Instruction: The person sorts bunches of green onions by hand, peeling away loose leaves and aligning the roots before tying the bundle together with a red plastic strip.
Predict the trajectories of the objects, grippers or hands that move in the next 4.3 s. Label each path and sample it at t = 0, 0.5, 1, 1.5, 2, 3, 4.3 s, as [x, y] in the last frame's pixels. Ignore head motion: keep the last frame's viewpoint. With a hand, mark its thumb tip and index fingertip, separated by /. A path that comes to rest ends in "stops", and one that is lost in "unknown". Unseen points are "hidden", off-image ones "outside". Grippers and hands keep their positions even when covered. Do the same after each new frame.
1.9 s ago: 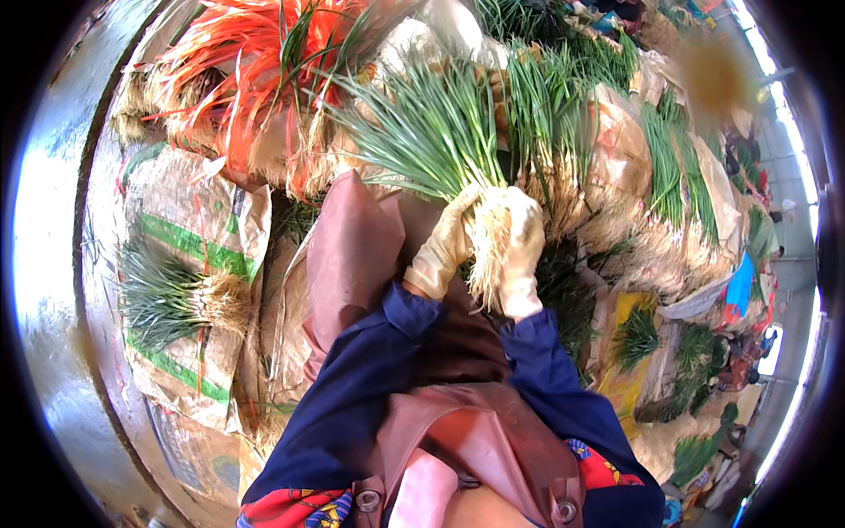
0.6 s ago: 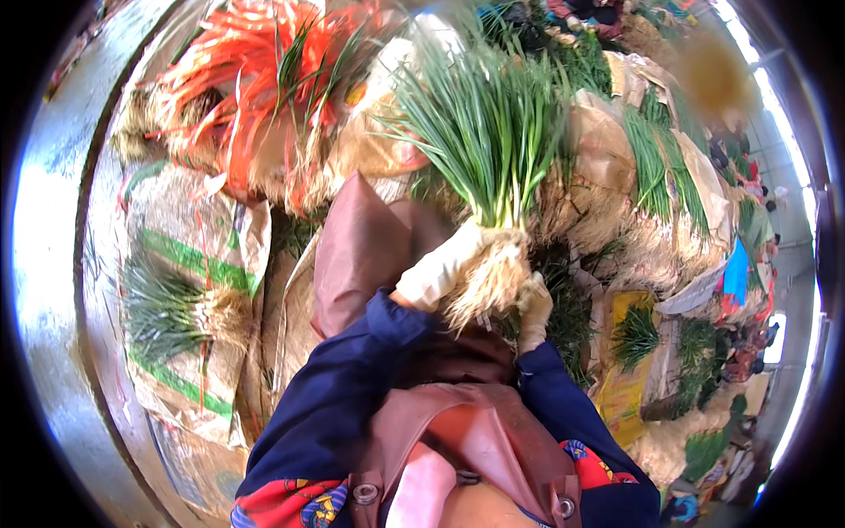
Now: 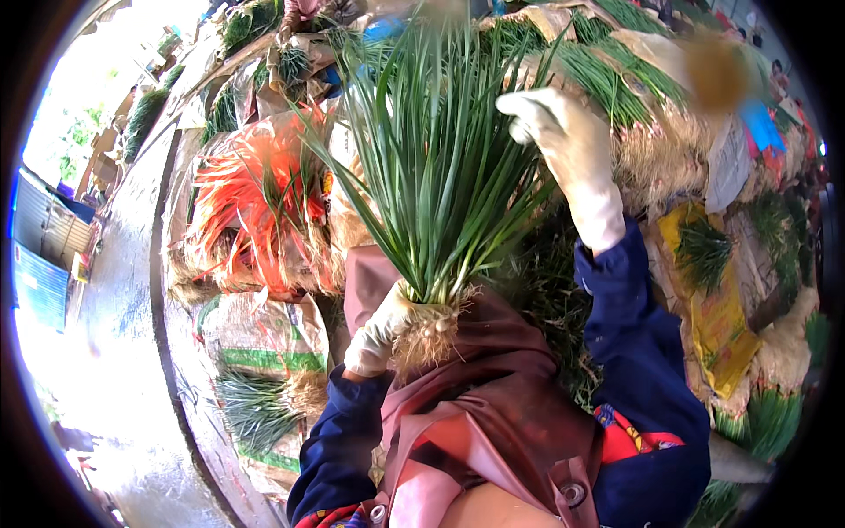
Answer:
large bunch of green onions: [429, 224] [418, 249] [407, 249] [398, 252] [400, 256] [283, 278] hidden
left hand: [448, 314]/[453, 297] [429, 329]/[433, 308] [419, 335]/[425, 313] [400, 338]/[417, 318] [397, 332]/[405, 320] [292, 321]/[308, 289] unknown
right hand: [517, 112]/[514, 102] [483, 178]/[477, 144] [461, 152]/[467, 123] [456, 176]/[460, 158] [475, 145]/[468, 149] [494, 282]/[493, 286] [354, 255]/[344, 229]

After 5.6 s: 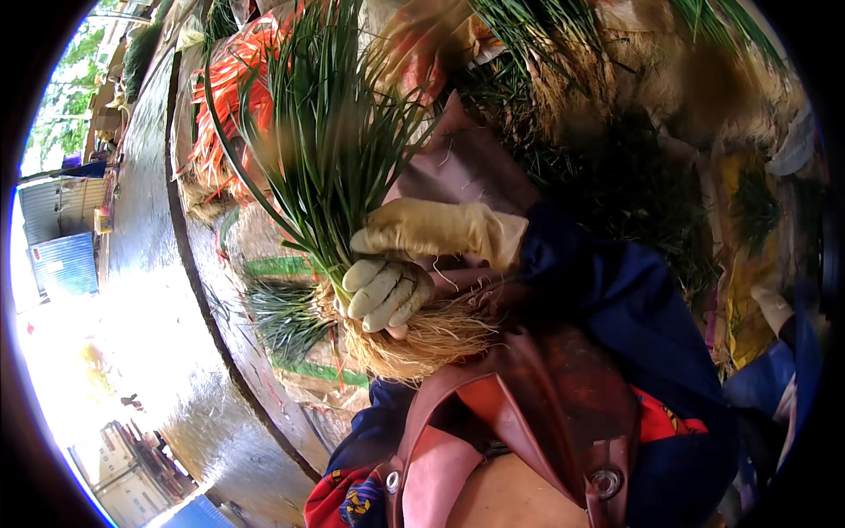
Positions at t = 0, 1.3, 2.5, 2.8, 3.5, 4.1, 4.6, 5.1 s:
large bunch of green onions: [337, 205] [383, 185] [362, 204] [373, 209] [386, 215] [408, 209] [461, 220] [458, 229]
right hand: [354, 242]/[358, 259] [466, 101]/[450, 107] [556, 147]/[556, 120] [406, 182]/[394, 166] [430, 175]/[427, 166] [692, 109]/[681, 105] [721, 101]/[722, 86] [511, 117]/[513, 112]

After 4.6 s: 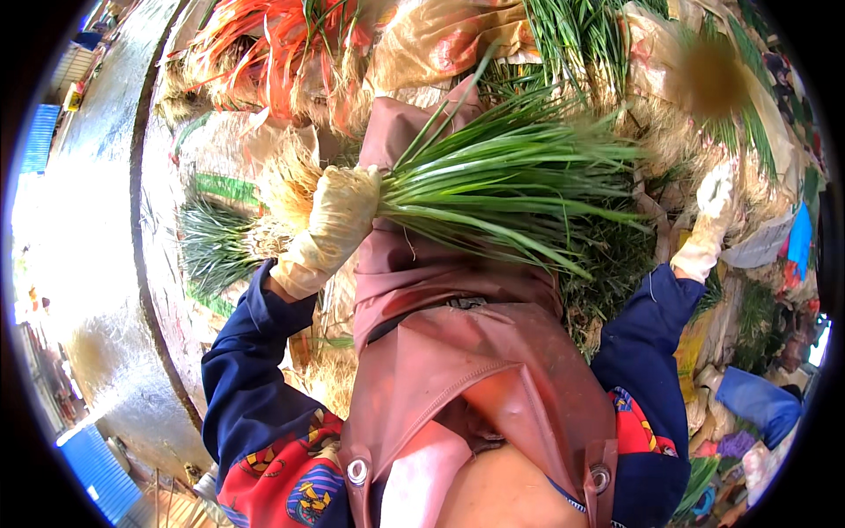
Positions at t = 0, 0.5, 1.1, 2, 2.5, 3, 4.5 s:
large bunch of green onions: [449, 187] [439, 196] [437, 186] [432, 187] [455, 187] [268, 200] [226, 252]
left hand: [363, 190]/[366, 181] [364, 197]/[366, 187] [363, 207]/[369, 184] [361, 204]/[368, 187] [370, 212]/[374, 191] [326, 243]/[323, 218] [255, 238]/[252, 264]
right hand: [711, 176]/[716, 165] [574, 98]/[576, 96] [542, 151]/[542, 130] [515, 155]/[508, 151] [600, 122]/[593, 116] [651, 178]/[640, 167] [584, 185]/[580, 187]

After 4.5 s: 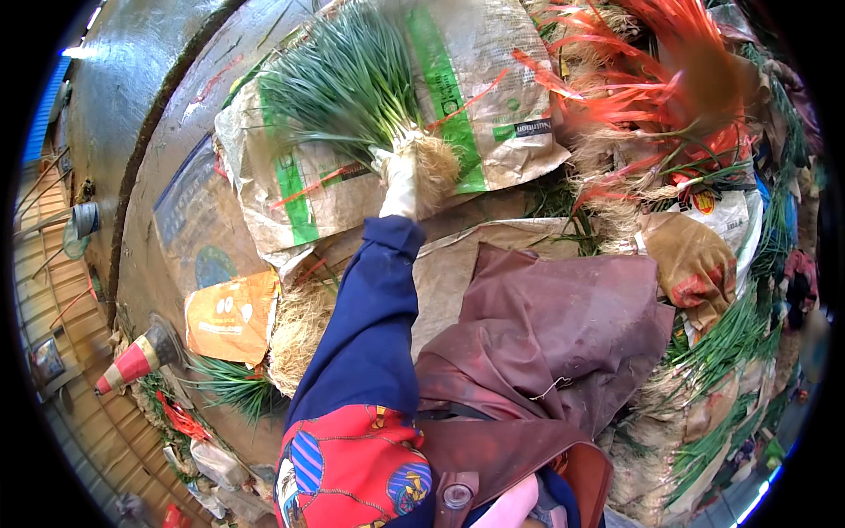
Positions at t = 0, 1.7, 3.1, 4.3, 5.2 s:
large bunch of green onions: [374, 112] [684, 349] [684, 349] hidden hidden
crumpled beige sack: [711, 424] [711, 424] [711, 424] [698, 413] [707, 387]
left hand: [411, 137]/[370, 142] [673, 401]/[673, 392] [664, 396]/[656, 407] [682, 377]/[676, 375] [685, 378]/[679, 379]
right hand: [609, 410]/[604, 404] [682, 396]/[680, 390] [678, 389]/[680, 369] [668, 436]/[671, 435] [699, 409]/[704, 414]

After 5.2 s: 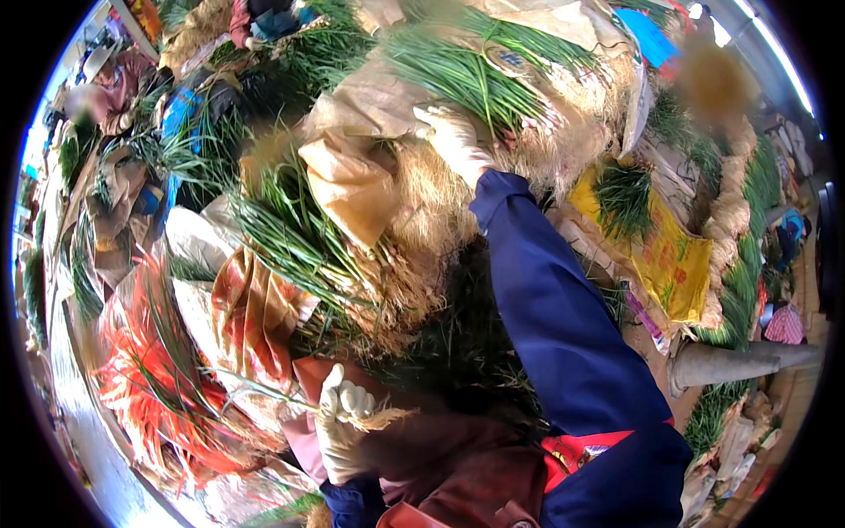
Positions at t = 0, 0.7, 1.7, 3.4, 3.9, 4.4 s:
single green onion: [297, 400] [283, 408] [336, 189] [374, 249] [340, 220] [312, 195]
crumpled beige sack: [357, 158] [334, 161] [333, 163] [333, 163] [361, 175] [354, 215]
bunch of green onions with pinkish bulbs: [482, 86] [482, 86] [453, 101] [497, 42] hidden hidden
beige sack with red print: hidden hidden hidden hidden [495, 29] [457, 60]
left hand: [314, 403]/[329, 375] [324, 401]/[341, 377] [371, 206]/[384, 200] [438, 279]/[448, 271] [364, 244]/[379, 232] [361, 213]/[360, 213]
right hand: [397, 133]/[401, 112] [394, 125]/[401, 125] [495, 141]/[513, 127] [470, 83]/[470, 84] [408, 211]/[406, 209] [525, 84]/[514, 77]

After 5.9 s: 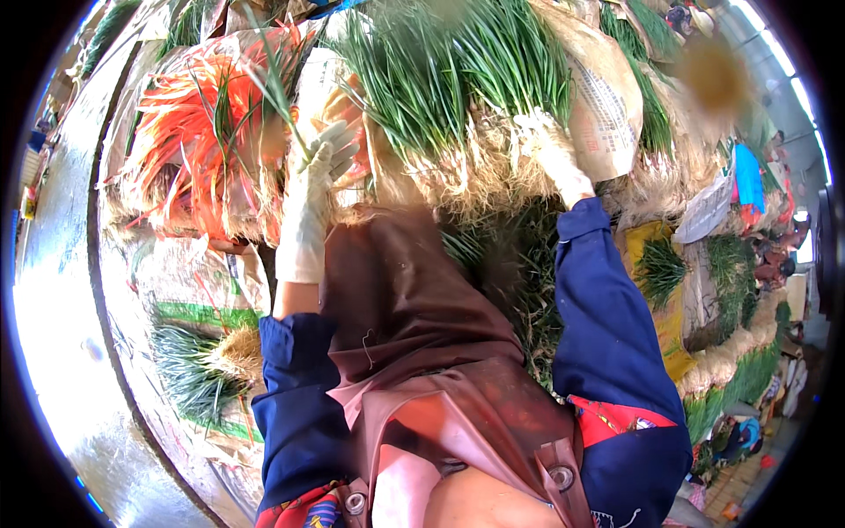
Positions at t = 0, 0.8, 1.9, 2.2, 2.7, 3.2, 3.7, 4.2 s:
bunch of green onions with pinkish bulbs: [650, 106] [650, 106] [650, 106] [650, 106] [651, 109] [646, 97] [641, 83] [615, 50]
loose bunch of green onions: [519, 79] [503, 101] [509, 92] stops
left hand: [325, 141]/[335, 127] [457, 173]/[463, 172] [428, 152]/[446, 150] [440, 139]/[450, 138] [453, 117]/[452, 114] [474, 127]/[472, 130] [447, 125]/[443, 121] [433, 127]/[432, 121]
right hand: [521, 141]/[513, 119] [475, 176]/[490, 167] [509, 141]/[508, 136] [593, 170]/[579, 162] [642, 146]/[666, 134] [561, 119]/[566, 104] [666, 126]/[662, 128] [627, 75]/[613, 71]

